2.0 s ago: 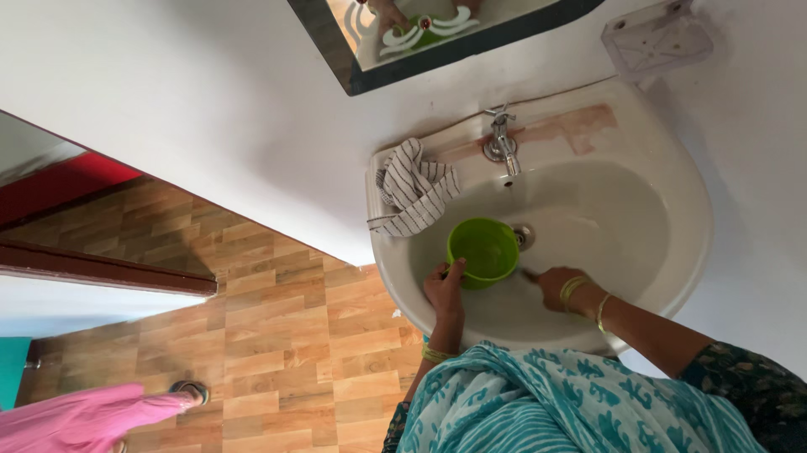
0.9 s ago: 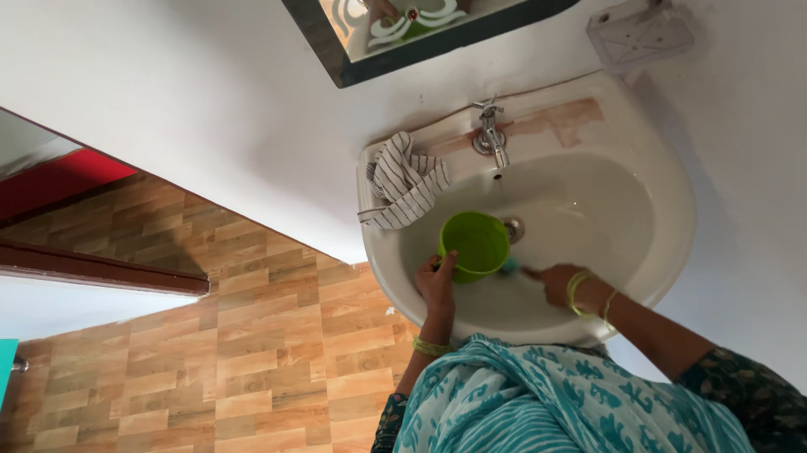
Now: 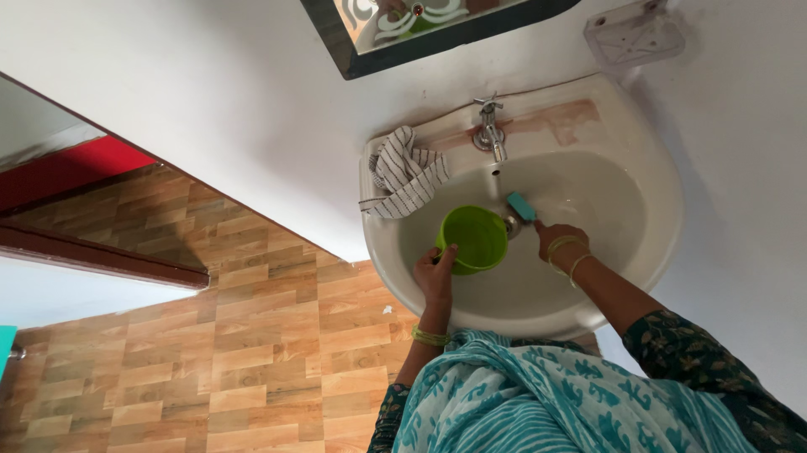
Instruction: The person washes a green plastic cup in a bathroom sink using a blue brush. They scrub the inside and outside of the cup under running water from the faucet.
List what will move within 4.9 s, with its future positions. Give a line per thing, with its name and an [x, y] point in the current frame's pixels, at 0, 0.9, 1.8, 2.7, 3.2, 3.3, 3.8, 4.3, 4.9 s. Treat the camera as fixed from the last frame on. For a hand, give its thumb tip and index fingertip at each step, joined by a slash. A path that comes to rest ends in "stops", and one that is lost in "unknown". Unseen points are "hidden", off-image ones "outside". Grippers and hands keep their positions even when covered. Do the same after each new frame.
green plastic mug: [473, 239] [495, 236] [514, 241] [482, 245] [486, 246] [483, 246] [481, 245] stops
teal blue scrub brush: [531, 218] [530, 259] [587, 243] [576, 233] [553, 285] [560, 282] [587, 212] [548, 231] [531, 220]
left hand: [452, 247]/[452, 260] [473, 243]/[469, 255] [493, 244]/[489, 249] [461, 249]/[461, 260] [465, 249]/[465, 256] [463, 248]/[464, 254] [460, 249]/[461, 258] stops
right hand: [545, 258]/[529, 230] [550, 278]/[524, 255] [601, 280]/[584, 246] [595, 263]/[573, 240] [602, 293]/[562, 284] [606, 282]/[568, 279] [615, 241]/[597, 220] [570, 262]/[553, 238] [548, 260]/[533, 231]

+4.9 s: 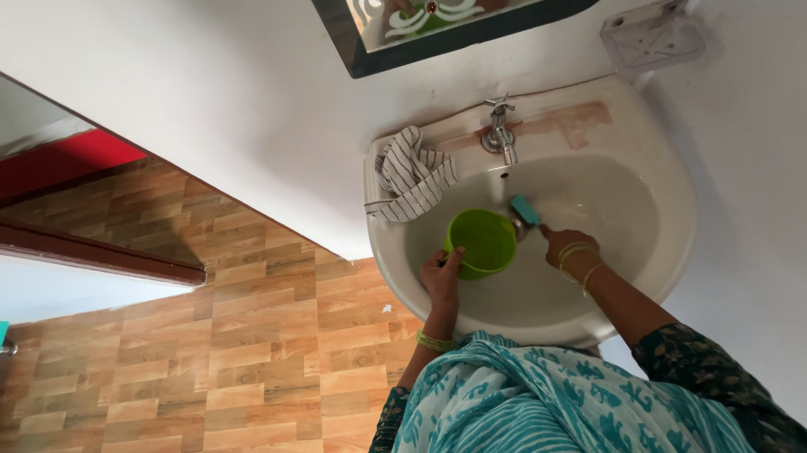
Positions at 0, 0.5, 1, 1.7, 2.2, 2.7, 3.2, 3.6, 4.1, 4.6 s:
teal blue scrub brush: [535, 221] [526, 256] [501, 278] [538, 264] [529, 265] [559, 225] [559, 234] [550, 237] [533, 275] [556, 227]
right hand: [552, 262]/[536, 232] [548, 280]/[529, 251] [542, 283]/[512, 266] [572, 288]/[543, 268] [565, 279]/[534, 257] [580, 261]/[564, 230] [583, 264]/[561, 235] [579, 269]/[558, 241] [573, 290]/[545, 266] [578, 264]/[559, 234]

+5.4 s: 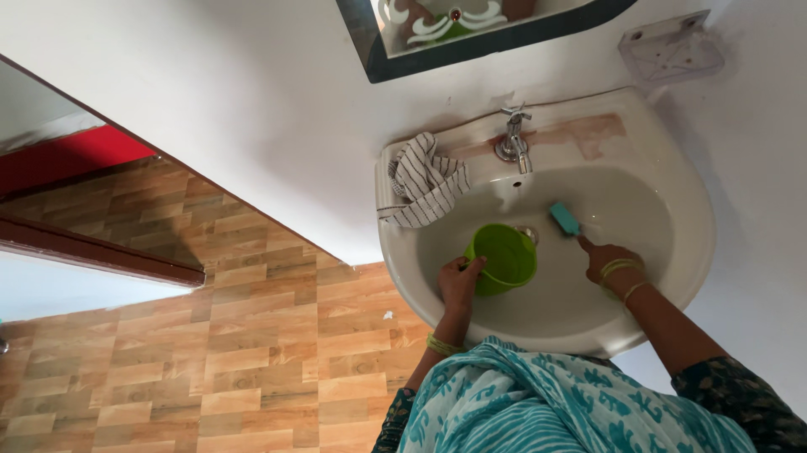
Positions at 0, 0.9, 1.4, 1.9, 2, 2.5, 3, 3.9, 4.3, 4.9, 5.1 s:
green plastic mug: [502, 258] [502, 260] [500, 258] [501, 261] [503, 257] [504, 259] [511, 256] [509, 253] [497, 250] [486, 244] [484, 244]
teal blue scrub brush: [574, 230] [539, 270] [558, 251] [576, 234] [549, 259] [539, 278] [580, 235] [543, 279] [537, 269] [536, 246] [540, 229]
left hand: [482, 258]/[479, 265] [483, 259]/[480, 265] [481, 258]/[477, 266] [482, 260]/[478, 269] [484, 257]/[479, 268] [485, 259]/[481, 266] [508, 259]/[493, 258] [488, 254]/[484, 264] [475, 257]/[477, 267] [466, 252]/[467, 260] [463, 251]/[466, 260]
right hand: [592, 273]/[570, 240] [566, 291]/[539, 268] [589, 276]/[564, 250] [597, 268]/[577, 237] [581, 289]/[553, 260] [570, 296]/[536, 273] [598, 272]/[582, 242] [591, 303]/[557, 276] [571, 292]/[544, 263] [555, 270]/[535, 245] [556, 271]/[538, 249]

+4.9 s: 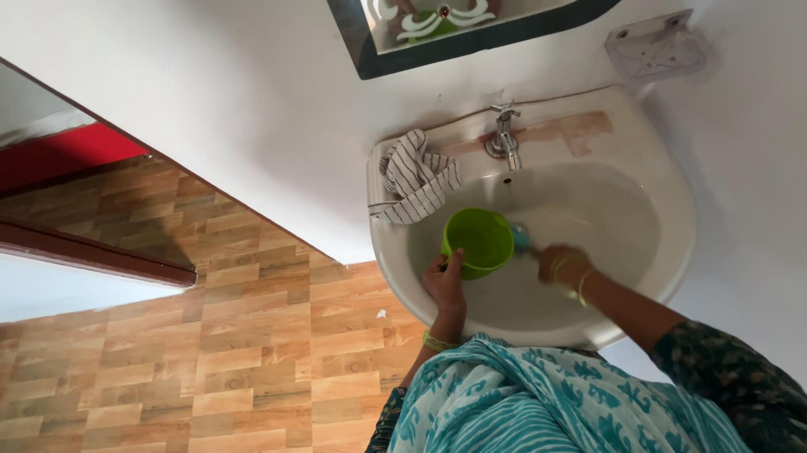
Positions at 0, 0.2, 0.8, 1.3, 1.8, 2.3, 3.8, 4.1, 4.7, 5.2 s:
green plastic mug: [478, 243] [476, 243] [478, 242] [477, 243] [507, 255] [536, 256] [485, 254] [497, 255] [494, 249] [494, 256]
teal blue scrub brush: [527, 245] [531, 228] [532, 233] [533, 253] [546, 278] [621, 220] [523, 220] [537, 219] [555, 224] [549, 208]
left hand: [458, 251]/[459, 259] [456, 250]/[458, 259] [458, 250]/[460, 260] [457, 251]/[460, 259] [490, 260]/[481, 271] [519, 261]/[506, 267] [465, 265]/[462, 283] [473, 264]/[469, 279] [474, 258]/[474, 269] [474, 261]/[475, 270]
right hand: [546, 269]/[526, 245] [547, 270]/[530, 248] [554, 269]/[530, 241] [564, 282]/[537, 256] [578, 295]/[539, 276] [640, 226]/[639, 228] [564, 247]/[533, 223] [572, 237]/[546, 222] [588, 233]/[559, 220] [585, 228]/[560, 208]

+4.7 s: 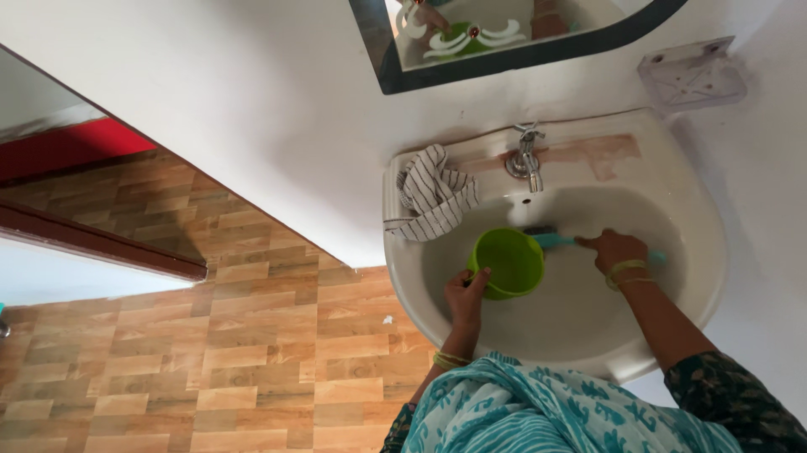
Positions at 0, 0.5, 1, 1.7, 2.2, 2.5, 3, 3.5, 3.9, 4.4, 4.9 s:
teal blue scrub brush: [570, 242] [565, 225] [565, 246] [568, 240] [580, 247] [581, 248] [572, 236] [551, 280] [547, 291] [574, 255] [568, 264]
right hand: [604, 253]/[574, 238] [600, 247]/[577, 226] [594, 259]/[569, 240] [597, 257]/[578, 238] [605, 255]/[587, 239] [606, 256]/[587, 240] [601, 253]/[583, 234] [572, 290]/[551, 276] [563, 294]/[548, 291] [589, 277]/[585, 269] [583, 284]/[582, 273]

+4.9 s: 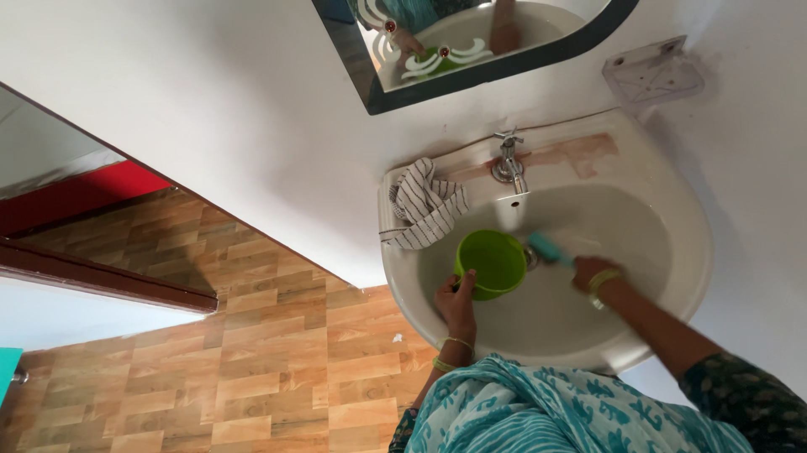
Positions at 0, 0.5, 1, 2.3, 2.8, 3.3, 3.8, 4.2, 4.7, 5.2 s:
green plastic mug: [490, 263] [492, 258] [492, 264] [492, 267] [495, 266] [504, 272] [512, 268] [510, 263] [513, 241] [504, 237]
teal blue scrub brush: [562, 259] [500, 297] [559, 284] [586, 247] [552, 278] [554, 277] [565, 256] [559, 268] [543, 278] [559, 256]
left hand: [470, 272]/[472, 279] [468, 272]/[468, 286] [471, 274]/[472, 286] [472, 273]/[474, 281] [474, 272]/[477, 279] [486, 278]/[490, 291] [491, 280]/[495, 291] [489, 275]/[493, 288] [501, 254]/[505, 267] [490, 250]/[493, 265]
right hand: [578, 278]/[577, 268] [524, 306]/[508, 295] [586, 292]/[583, 290] [601, 273]/[599, 267] [575, 300]/[563, 283] [570, 289]/[563, 273] [584, 282]/[583, 270] [572, 286]/[567, 264] [556, 294]/[542, 277] [576, 278]/[572, 261]

